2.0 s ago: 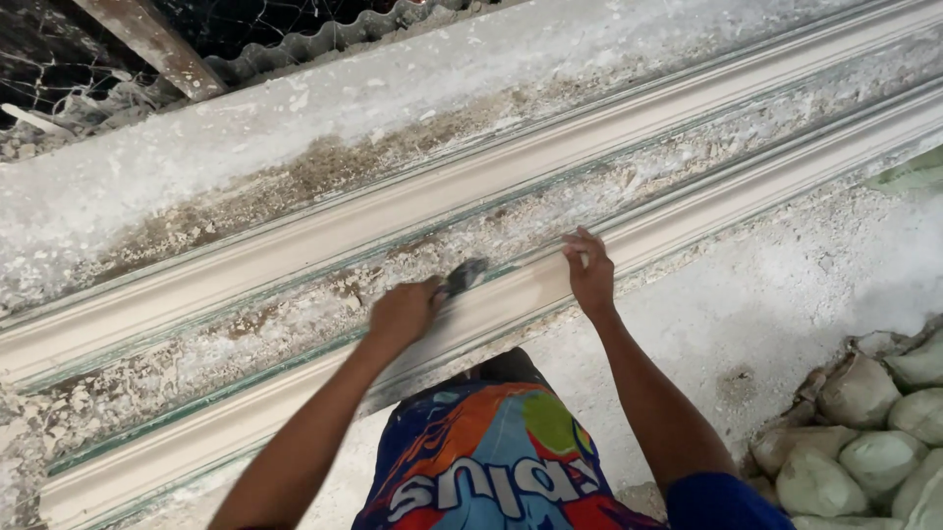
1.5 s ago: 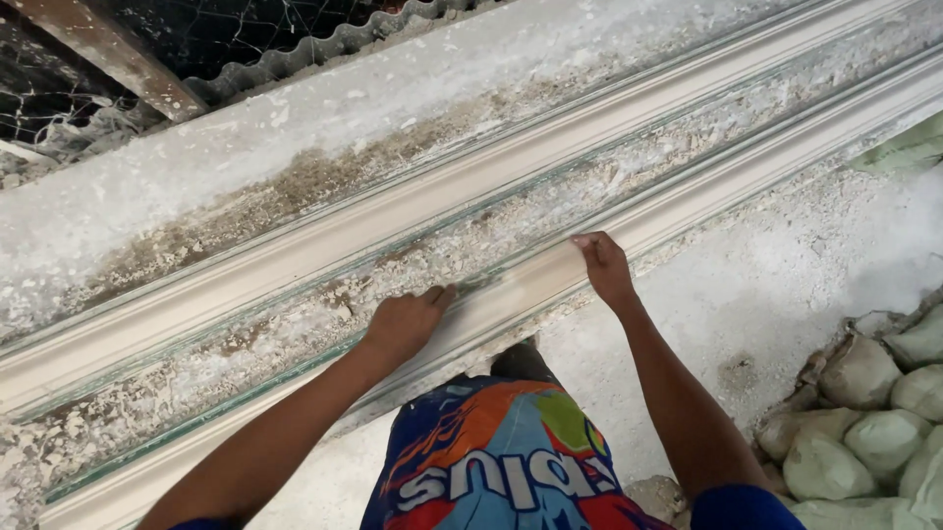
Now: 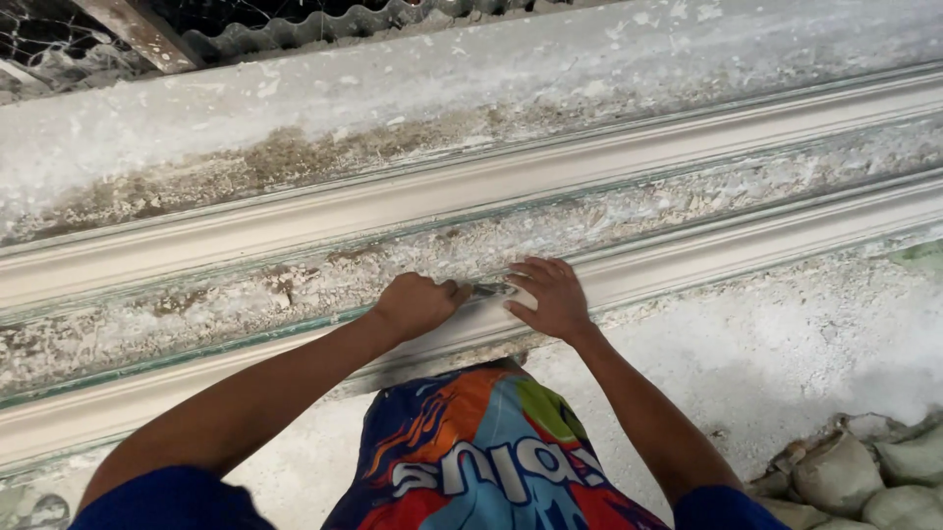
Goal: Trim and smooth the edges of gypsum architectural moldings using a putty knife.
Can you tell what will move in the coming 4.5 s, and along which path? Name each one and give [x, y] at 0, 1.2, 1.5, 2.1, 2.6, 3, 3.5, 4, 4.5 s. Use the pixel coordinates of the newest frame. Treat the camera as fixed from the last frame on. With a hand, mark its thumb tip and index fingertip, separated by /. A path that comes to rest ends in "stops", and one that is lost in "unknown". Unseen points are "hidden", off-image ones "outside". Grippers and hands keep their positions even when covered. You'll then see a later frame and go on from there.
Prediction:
metal putty knife: [486, 291] [477, 288] [497, 279] [511, 282] [487, 290] [491, 295] [440, 283] [502, 276] [517, 286]
left hand: [430, 298]/[456, 290] [431, 296]/[454, 289] [448, 289]/[469, 284] [459, 288]/[483, 281] [445, 296]/[466, 290] [452, 297]/[469, 294] [411, 303]/[413, 288] [471, 298]/[479, 285] [471, 303]/[495, 286]
right hand: [505, 298]/[505, 276] [510, 301]/[521, 270] [514, 298]/[525, 271] [516, 305]/[528, 271] [519, 313]/[532, 271] [517, 313]/[530, 270] [549, 275]/[561, 271] [585, 255]/[576, 255] [635, 239]/[637, 238]

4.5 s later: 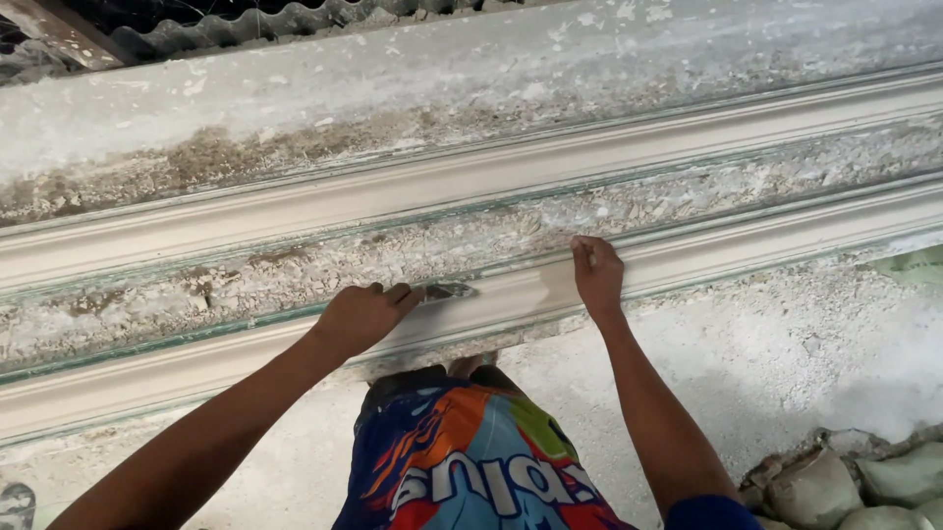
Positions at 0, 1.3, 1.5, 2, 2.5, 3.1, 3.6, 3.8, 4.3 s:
metal putty knife: [441, 291] [484, 264] [491, 259] [482, 265] [474, 269] [493, 260] [496, 258] [503, 255] [526, 254]
left hand: [390, 309]/[417, 291] [445, 270]/[447, 282] [445, 262]/[452, 267] [427, 277]/[446, 268] [424, 275]/[446, 266] [436, 268]/[461, 257] [447, 269]/[469, 263] [450, 266]/[473, 260] [471, 263]/[493, 254]
right hand: [574, 243]/[576, 242] [563, 292]/[568, 300] [542, 260]/[538, 233] [537, 264]/[533, 244] [538, 265]/[530, 247] [526, 289]/[527, 248] [527, 288]/[529, 248] [529, 285]/[532, 247] [535, 280]/[536, 244]

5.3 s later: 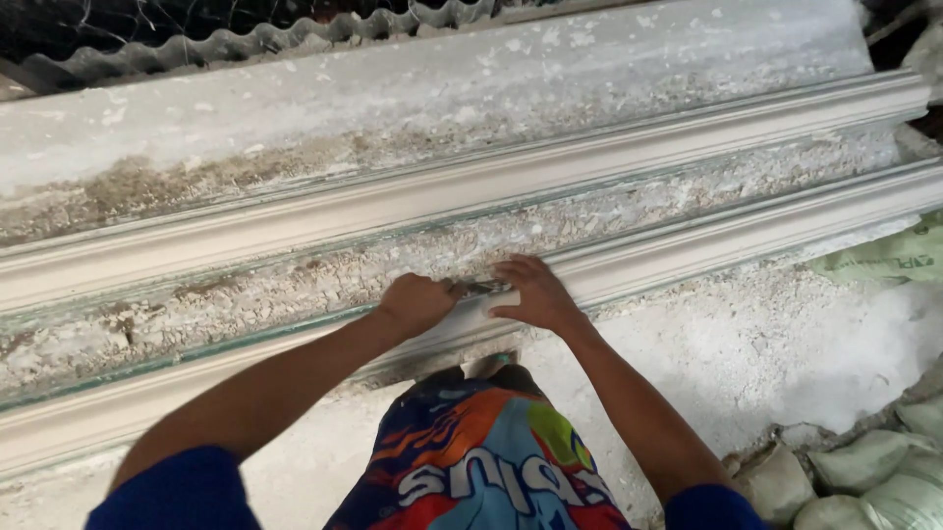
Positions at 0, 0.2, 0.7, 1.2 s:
metal putty knife: [482, 289] [462, 296] [508, 286] [465, 286]
left hand: [426, 301]/[450, 290] [416, 304]/[440, 292] [456, 292]/[471, 287] [432, 298]/[442, 280]
right hand: [488, 315]/[494, 277] [499, 312]/[506, 273] [511, 309]/[514, 267] [529, 293]/[532, 260]

